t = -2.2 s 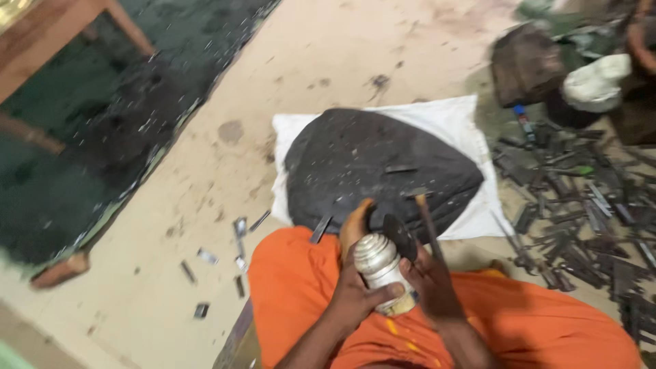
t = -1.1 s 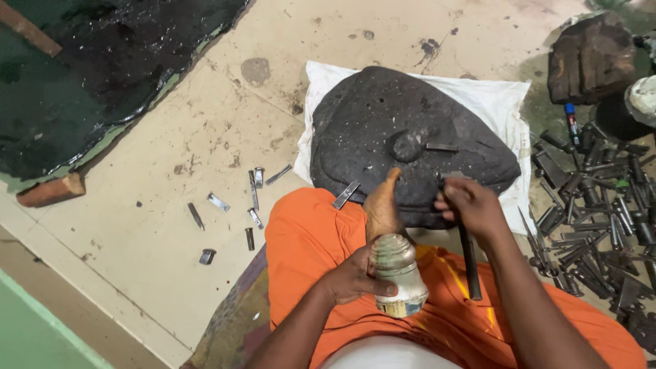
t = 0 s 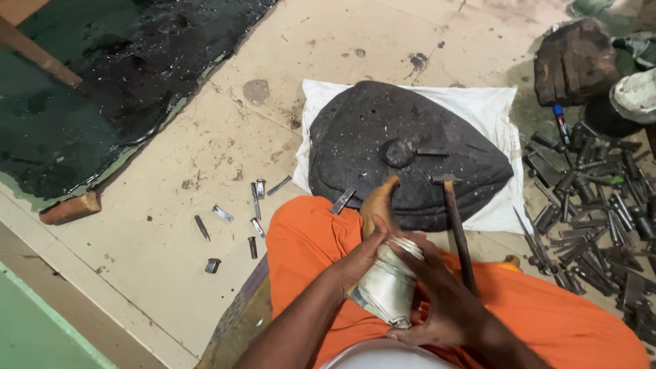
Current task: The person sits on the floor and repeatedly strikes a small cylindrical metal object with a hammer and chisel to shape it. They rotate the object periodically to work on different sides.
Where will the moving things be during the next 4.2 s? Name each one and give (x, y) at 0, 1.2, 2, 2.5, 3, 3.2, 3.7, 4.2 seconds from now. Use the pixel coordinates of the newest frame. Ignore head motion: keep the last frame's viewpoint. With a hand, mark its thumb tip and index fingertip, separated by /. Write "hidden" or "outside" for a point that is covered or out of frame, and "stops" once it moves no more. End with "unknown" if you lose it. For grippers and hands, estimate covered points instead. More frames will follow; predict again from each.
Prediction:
ridged silver cylindrical ornament: (390, 281) (395, 164) (391, 162) (405, 167) (409, 169) stops
round black disc: (398, 154) (398, 154) (419, 172) (432, 183) (435, 187) (436, 188) (436, 188) hidden
dark flat chisel: (432, 153) (431, 147) (514, 198) stops
left hand: (380, 219)/(420, 246) (402, 172)/(385, 142) (397, 171)/(380, 144) (397, 154)/(395, 140) (377, 141)/(398, 137) (379, 141)/(387, 130) (379, 148)/(386, 136) (342, 171)/(336, 162)
right hand: (394, 335)/(396, 245) (435, 153)/(437, 136) (415, 163)/(408, 153) (440, 174)/(443, 164) (440, 186)/(441, 171) (438, 187)/(439, 173) (436, 187)/(437, 174) (482, 206)/(477, 205)

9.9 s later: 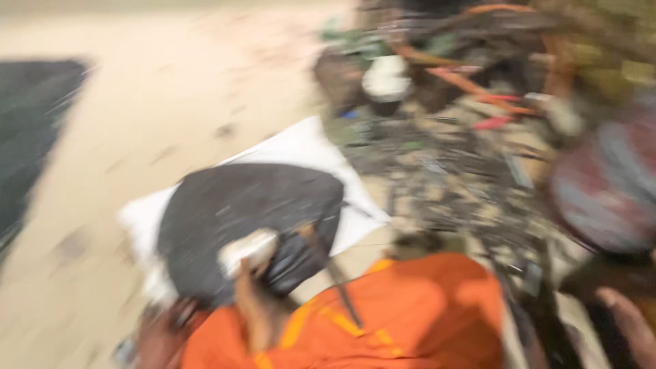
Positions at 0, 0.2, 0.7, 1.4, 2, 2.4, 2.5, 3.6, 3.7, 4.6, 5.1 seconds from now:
wooden-handled hammer: (332, 273) (332, 273) (314, 262) (230, 185) (231, 206) (229, 199) (232, 156) (274, 176) (212, 256) (292, 220) (274, 264)
flat steel chisel: hidden (191, 307) (195, 258) (228, 220) (228, 217) (228, 224) (228, 224) (226, 241) (224, 241) (229, 252) (230, 256)
left hand: (175, 303)/(167, 296) (176, 299)/(170, 293) (184, 250)/(185, 239) (235, 224)/(228, 210) (228, 230)/(230, 214) (230, 234)/(228, 216) (229, 236)/(227, 216) (228, 246)/(225, 241) (225, 249)/(223, 237) (230, 258)/(223, 245) (232, 263)/(230, 249)
right hand: (556, 291)/(609, 235) (423, 252)/(431, 211) (325, 253)/(325, 259) (267, 186)/(269, 175) (275, 179)/(278, 168) (273, 200)/(275, 191) (281, 182)/(281, 167) (306, 228)/(302, 200) (282, 252)/(271, 228) (314, 246)/(314, 219) (322, 271)/(312, 252)

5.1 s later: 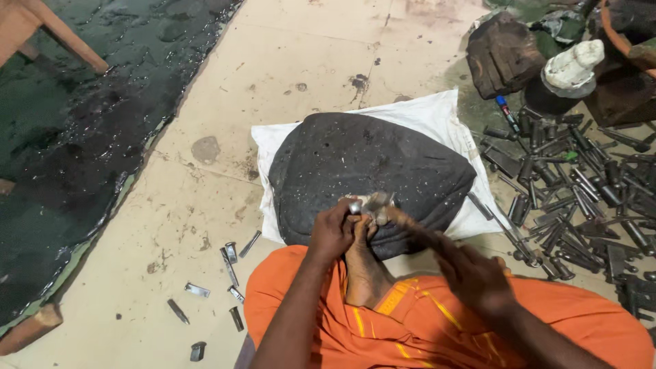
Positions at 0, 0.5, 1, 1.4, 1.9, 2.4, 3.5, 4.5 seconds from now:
wooden-handled hammer: (425, 236) (450, 230) (537, 132) (513, 205) (421, 215) (524, 169) (507, 176) (447, 212)
flat steel chisel: (355, 208) (309, 200) (353, 191) (355, 202) (356, 195) (360, 188) (361, 184) (354, 178)
left hand: (354, 216)/(357, 201) (323, 202)/(320, 192) (353, 200)/(351, 186) (353, 209)/(351, 201) (360, 201)/(353, 192) (358, 195)/(351, 180) (361, 192)/(355, 177) (358, 189)/(353, 171)
right hand: (452, 258)/(448, 236) (448, 253)/(457, 224) (460, 211)/(464, 187) (440, 235)/(438, 209) (443, 251)/(438, 223) (502, 206)/(505, 215) (488, 217)/(498, 196) (455, 246)/(462, 220)

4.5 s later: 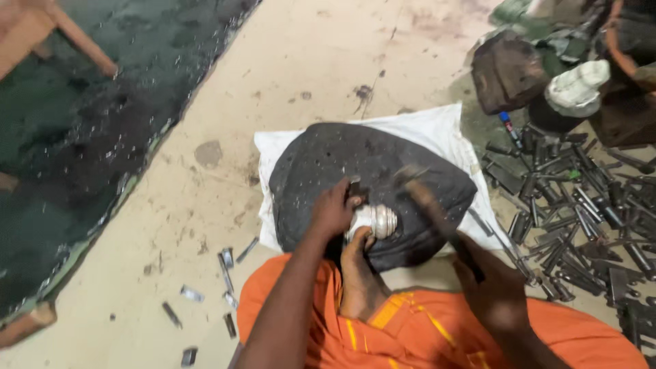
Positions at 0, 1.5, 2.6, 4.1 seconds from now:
wooden-handled hammer: (446, 228) (510, 122) (520, 143) (395, 195)
flat steel chisel: (355, 189) (371, 185) (367, 194) (333, 188)
left hand: (358, 200)/(353, 182) (369, 194)/(363, 185) (360, 204)/(361, 185) (339, 189)/(343, 190)
right hand: (453, 262)/(461, 236) (491, 155)/(484, 142) (490, 192)/(493, 180) (389, 230)/(397, 218)

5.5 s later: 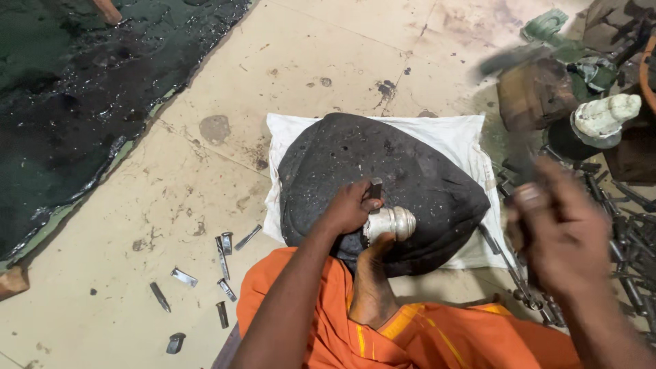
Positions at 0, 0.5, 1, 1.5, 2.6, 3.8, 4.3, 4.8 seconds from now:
wooden-handled hammer: (523, 149) (602, 156) (439, 231) (503, 233) (546, 189) (548, 257) (451, 265) (479, 234)
flat steel chisel: (375, 191) (375, 196) (372, 201) (376, 212) (384, 194) (388, 218) (391, 227) (387, 190)
left hand: (379, 203)/(373, 192) (378, 209)/(376, 198) (379, 213)/(376, 199) (377, 220)/(374, 206) (386, 207)/(381, 198) (386, 223)/(385, 214) (386, 233)/(393, 216) (391, 201)/(386, 187)
right hand: (520, 200)/(519, 173) (534, 207)/(540, 182) (471, 260)/(467, 233) (505, 263)/(506, 238) (549, 253)/(550, 219) (514, 292)/(528, 265) (471, 302)/(469, 274) (488, 276)/(488, 249)

